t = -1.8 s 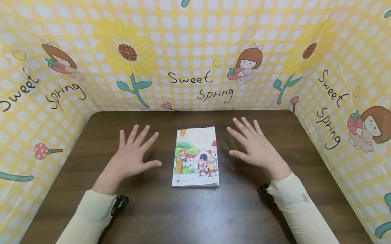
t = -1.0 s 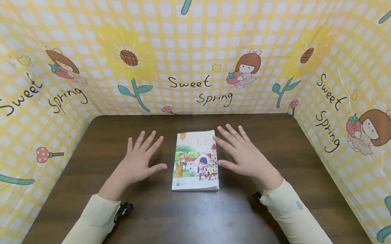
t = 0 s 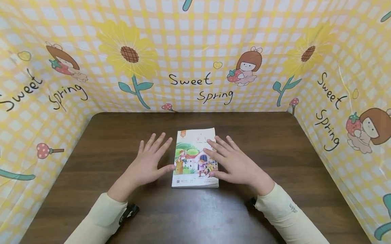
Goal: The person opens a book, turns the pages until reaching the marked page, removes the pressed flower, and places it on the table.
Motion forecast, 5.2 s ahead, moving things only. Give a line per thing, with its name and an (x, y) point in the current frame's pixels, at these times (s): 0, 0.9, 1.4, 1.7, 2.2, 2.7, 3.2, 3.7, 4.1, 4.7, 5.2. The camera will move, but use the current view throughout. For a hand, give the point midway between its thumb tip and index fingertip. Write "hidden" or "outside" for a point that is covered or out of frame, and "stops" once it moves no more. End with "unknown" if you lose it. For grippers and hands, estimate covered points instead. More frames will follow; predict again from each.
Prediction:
illustrated paperback book: (195, 157) (195, 157) (196, 157) (196, 157) (197, 157) (197, 157) (197, 157) (196, 157) (195, 157) (190, 156) (184, 156)
right hand: (201, 161) (199, 171) (201, 176) (204, 173) (206, 169) (204, 166) (202, 162) (207, 155) (205, 164) (199, 173) (199, 177)

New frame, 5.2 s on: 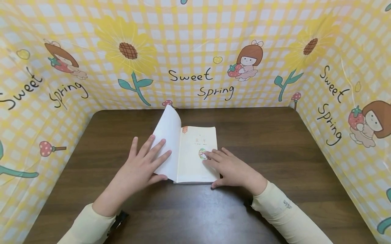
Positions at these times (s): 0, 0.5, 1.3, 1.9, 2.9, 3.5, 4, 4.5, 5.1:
left hand: (162, 164) (160, 165) (169, 166) (173, 167) (185, 166) (176, 152) (163, 152) (165, 157) (169, 163)
right hand: (201, 173) (202, 171) (206, 168) (212, 167) (208, 157) (206, 149) (206, 156) (206, 158) (203, 167)

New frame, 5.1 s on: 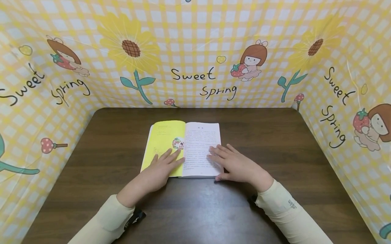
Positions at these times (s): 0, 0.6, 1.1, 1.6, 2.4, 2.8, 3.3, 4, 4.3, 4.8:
left hand: (171, 162) (176, 165) (178, 167) unknown
right hand: (205, 167) (206, 168) (207, 169) (213, 170) (215, 162) (212, 158) (208, 158) (211, 149) (210, 150) (209, 155)

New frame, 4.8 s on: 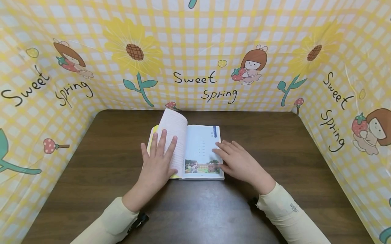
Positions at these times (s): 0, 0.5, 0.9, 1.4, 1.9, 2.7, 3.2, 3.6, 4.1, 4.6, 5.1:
left hand: (170, 155) (172, 162) (173, 165) (176, 167) (176, 166) (180, 169) (180, 168) (176, 161) (168, 151) (175, 159) (178, 162)
right hand: (210, 157) (206, 168) unknown

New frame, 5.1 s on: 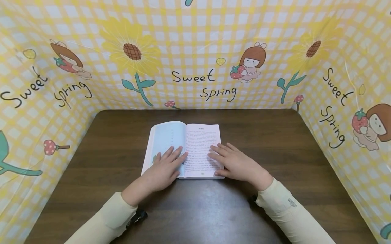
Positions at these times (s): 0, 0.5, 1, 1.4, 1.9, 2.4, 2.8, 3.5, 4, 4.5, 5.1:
left hand: (178, 162) (177, 163) (178, 166) (178, 165) (179, 166) (185, 169) (188, 169) (179, 150) (175, 149) (176, 155) (173, 162)
right hand: (205, 163) (204, 167) (204, 169) (205, 170) (213, 170) (214, 163) (210, 159) (208, 151) (206, 161) (205, 165) (205, 167)

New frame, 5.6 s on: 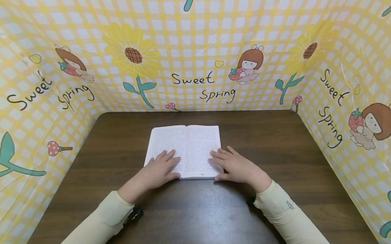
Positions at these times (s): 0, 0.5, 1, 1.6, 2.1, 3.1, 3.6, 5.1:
left hand: (174, 165) (175, 166) (175, 166) (182, 168) (186, 170) (182, 162) (172, 150) (175, 164)
right hand: (205, 168) (206, 169) (212, 171) (212, 167) (210, 162) (208, 153) (208, 155) (206, 169)

